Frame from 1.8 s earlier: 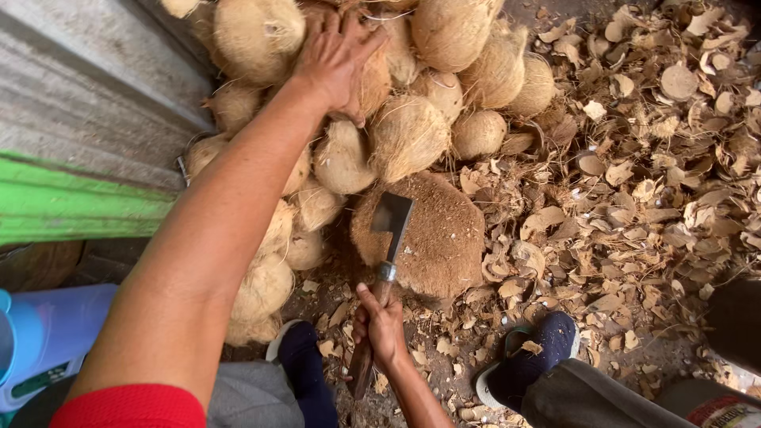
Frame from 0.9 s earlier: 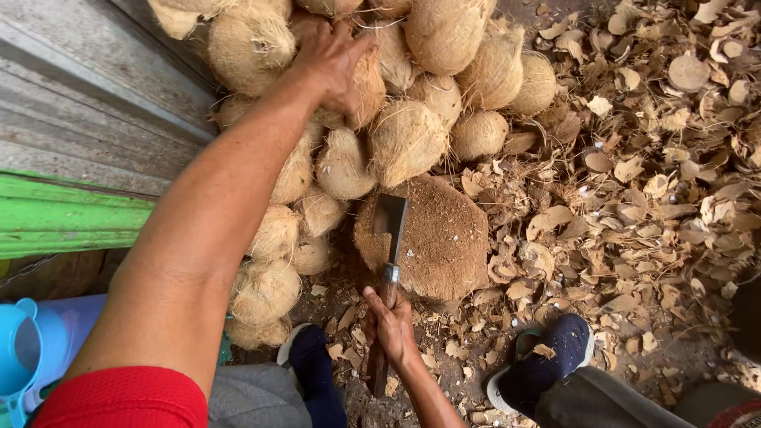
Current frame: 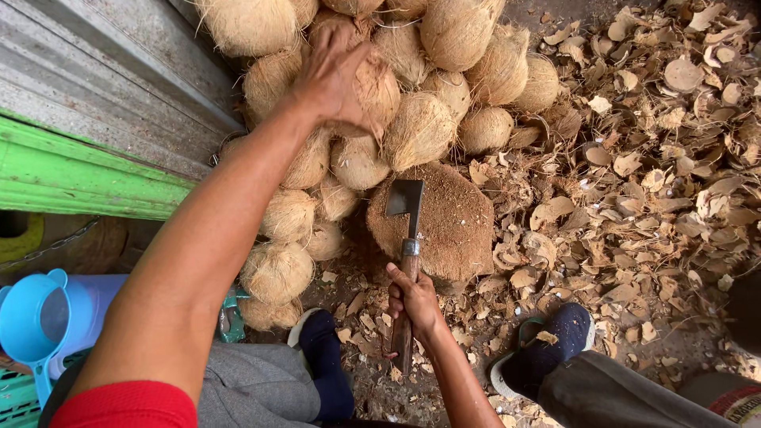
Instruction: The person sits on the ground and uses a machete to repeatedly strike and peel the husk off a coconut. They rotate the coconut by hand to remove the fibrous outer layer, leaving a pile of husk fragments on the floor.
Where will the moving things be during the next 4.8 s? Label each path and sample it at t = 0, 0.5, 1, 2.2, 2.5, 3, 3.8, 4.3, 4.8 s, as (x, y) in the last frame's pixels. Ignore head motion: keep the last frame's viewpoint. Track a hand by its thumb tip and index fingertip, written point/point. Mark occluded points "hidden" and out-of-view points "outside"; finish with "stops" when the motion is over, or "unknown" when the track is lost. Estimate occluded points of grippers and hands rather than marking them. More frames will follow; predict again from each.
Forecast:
brown fibrous coconut: (366, 93) (355, 83) (345, 168) (391, 200) (385, 211) (410, 220) (428, 214) (413, 211) (402, 208)
wooden-handled machete: (410, 248) (407, 239) (471, 262) (474, 276) (436, 287) (470, 294) (561, 286) (547, 255) (472, 220)
left hand: (377, 138)/(371, 37) (385, 82)/(343, 1) (369, 195)/(319, 142) (414, 225)/(363, 157) (394, 204)/(337, 166) (400, 184)/(383, 179) (440, 177)/(416, 175) (406, 181)/(399, 176) (388, 182)/(383, 177)
right hand: (392, 267)/(402, 281) (389, 262)/(392, 279) (450, 278)/(453, 294) (449, 304)/(455, 310) (418, 308)/(423, 318) (447, 312)/(457, 334) (517, 282)/(505, 306) (508, 266)/(509, 291) (469, 252)/(489, 225)

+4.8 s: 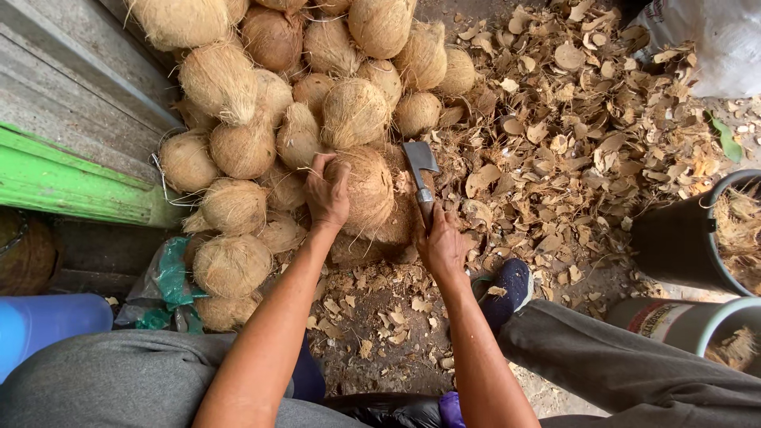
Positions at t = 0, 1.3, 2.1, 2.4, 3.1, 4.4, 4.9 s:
brown fibrous coconut: (359, 188) (366, 184) (369, 186) (363, 182) (375, 185) (379, 187) (362, 190)
wooden-handled machete: (424, 196) (426, 196) (473, 190) (523, 164) (439, 236) (451, 223) (460, 210)
left hand: (343, 163)/(338, 160) (365, 155)/(355, 144) (393, 177)/(362, 143) (371, 160)/(335, 144) (376, 166)/(340, 153) (375, 177)/(346, 150) (342, 172)/(324, 161)
right hand: (426, 226)/(440, 199) (501, 214)/(508, 210) (450, 229)/(458, 220) (489, 206)/(489, 207) (428, 257)/(431, 265) (425, 243)/(429, 258) (444, 237)/(451, 242)

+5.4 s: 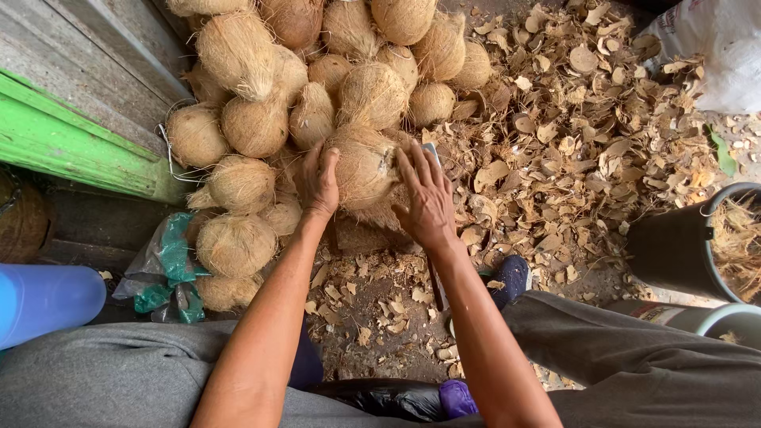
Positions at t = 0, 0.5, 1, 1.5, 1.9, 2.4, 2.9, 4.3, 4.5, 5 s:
brown fibrous coconut: (360, 166) (348, 156) (348, 164) (350, 166) (348, 168) (363, 180) (384, 177) (360, 159) (367, 173) (364, 173)
wooden-handled machete: (433, 212) (433, 212) (433, 212) (433, 212) (433, 212) (433, 212) (433, 212) (433, 212) (433, 212) (418, 205)
tuft of husk fibre: hidden (383, 168) (394, 238) (408, 245) (396, 161) (394, 204) (396, 232) hidden hidden hidden
left hand: (329, 148)/(321, 137) (363, 142)/(334, 122) (356, 138)/(331, 127) (359, 138)/(332, 131) (360, 168)/(327, 120) (369, 197)/(367, 142) (387, 197)/(396, 158) (385, 165)/(346, 119) (378, 152)/(321, 136) (362, 141)/(332, 148)
right hand: (396, 209)/(405, 150) (377, 186)/(379, 172) (395, 248)/(399, 239) (425, 253)/(428, 258) (388, 168)/(397, 169) (396, 184)/(420, 177) (394, 207)/(386, 211) outside (689, 240)/(669, 218) (425, 244)/(441, 221)

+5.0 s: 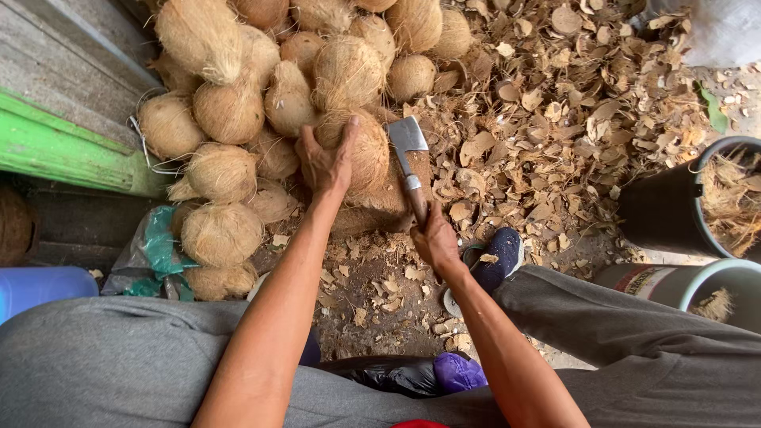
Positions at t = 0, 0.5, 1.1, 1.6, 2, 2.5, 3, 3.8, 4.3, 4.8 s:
brown fibrous coconut: (354, 151) (365, 152) (376, 150) (375, 148) (376, 149) (379, 151) (377, 156) (368, 154) (360, 159) (355, 154)
wooden-handled machete: (411, 183) (499, 159) (463, 199) (426, 198) (423, 193) (449, 198) (432, 195) (427, 200) (425, 196) (450, 192)
left hand: (350, 117)/(321, 127) (358, 110)/(345, 112) (361, 109)/(355, 129) (361, 109)/(351, 129) (359, 106)/(352, 124) (371, 108)/(350, 115) (374, 110)/(353, 117) (364, 113)/(336, 108) (344, 112)/(342, 124) (341, 110)/(342, 122)
right hand: (420, 222)/(435, 198) (467, 200)/(471, 192) (431, 216)/(431, 227) (419, 220)/(421, 233) (415, 215)/(416, 230) (424, 212)/(429, 231) (411, 213)/(423, 239) (411, 225)/(413, 242) (411, 219)/(421, 242) (416, 220)/(421, 244)

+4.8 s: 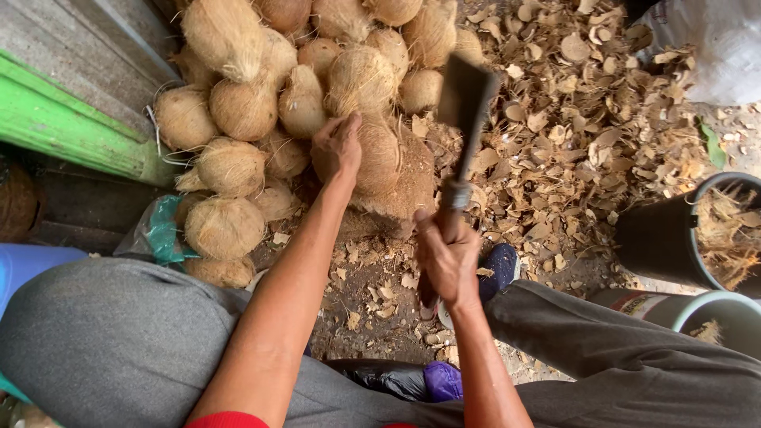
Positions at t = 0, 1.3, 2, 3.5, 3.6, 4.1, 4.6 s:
wooden-handled machete: (455, 195) (439, 201) (413, 204) (430, 200) (422, 204) (426, 200) (412, 211)
left hand: (354, 110)/(354, 123) (369, 115)/(354, 124) (371, 125)/(354, 119) (358, 116)/(351, 126) stops
right hand: (421, 220)/(423, 244) (417, 211)/(427, 232) (397, 229)/(398, 239) (407, 218)/(415, 242) (407, 213)/(413, 236) (411, 228)/(416, 246) (401, 234)/(408, 254)

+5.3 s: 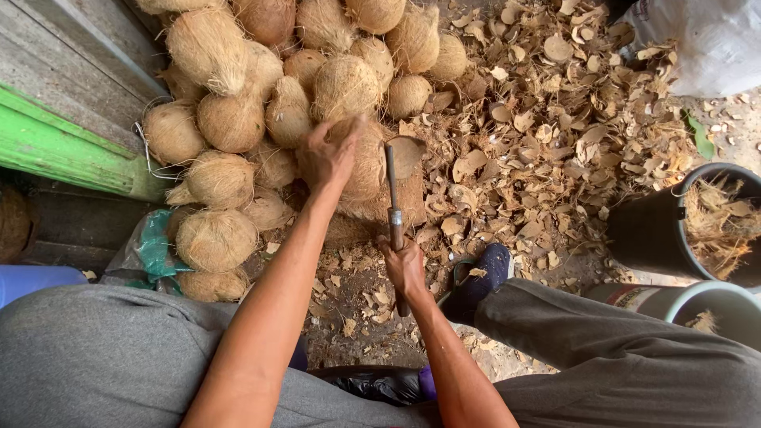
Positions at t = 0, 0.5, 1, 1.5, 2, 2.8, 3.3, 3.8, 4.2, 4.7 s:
brown fibrous coconut: (354, 159) (354, 157) (343, 160) (360, 157) (369, 156) (373, 159) (377, 158) (372, 158) (380, 158) (385, 156)
wooden-handled machete: (395, 216) (403, 197) (425, 193) (455, 185) (463, 187) (484, 190) (420, 191) (418, 190) (452, 187) (456, 188)
round coconut shell piece: (405, 156) (405, 156) (421, 128) (485, 122) stops
left hand: (356, 132)/(336, 123) (354, 129)/(330, 123) (327, 139)/(321, 135) (372, 132)/(335, 122) (368, 120)/(357, 122) (374, 128)/(358, 124) (384, 128)/(368, 119) (385, 133)/(368, 126) (396, 138)/(380, 126) (400, 142)/(383, 130)
right hand: (382, 238)/(387, 255) (385, 218)/(390, 236) (410, 221)/(411, 227) (430, 207)/(431, 217) (424, 206)/(425, 220) (426, 203)/(425, 225) (404, 211)/(412, 231) (403, 210)/(413, 231) (421, 203)/(429, 228) (423, 206)/(427, 230)

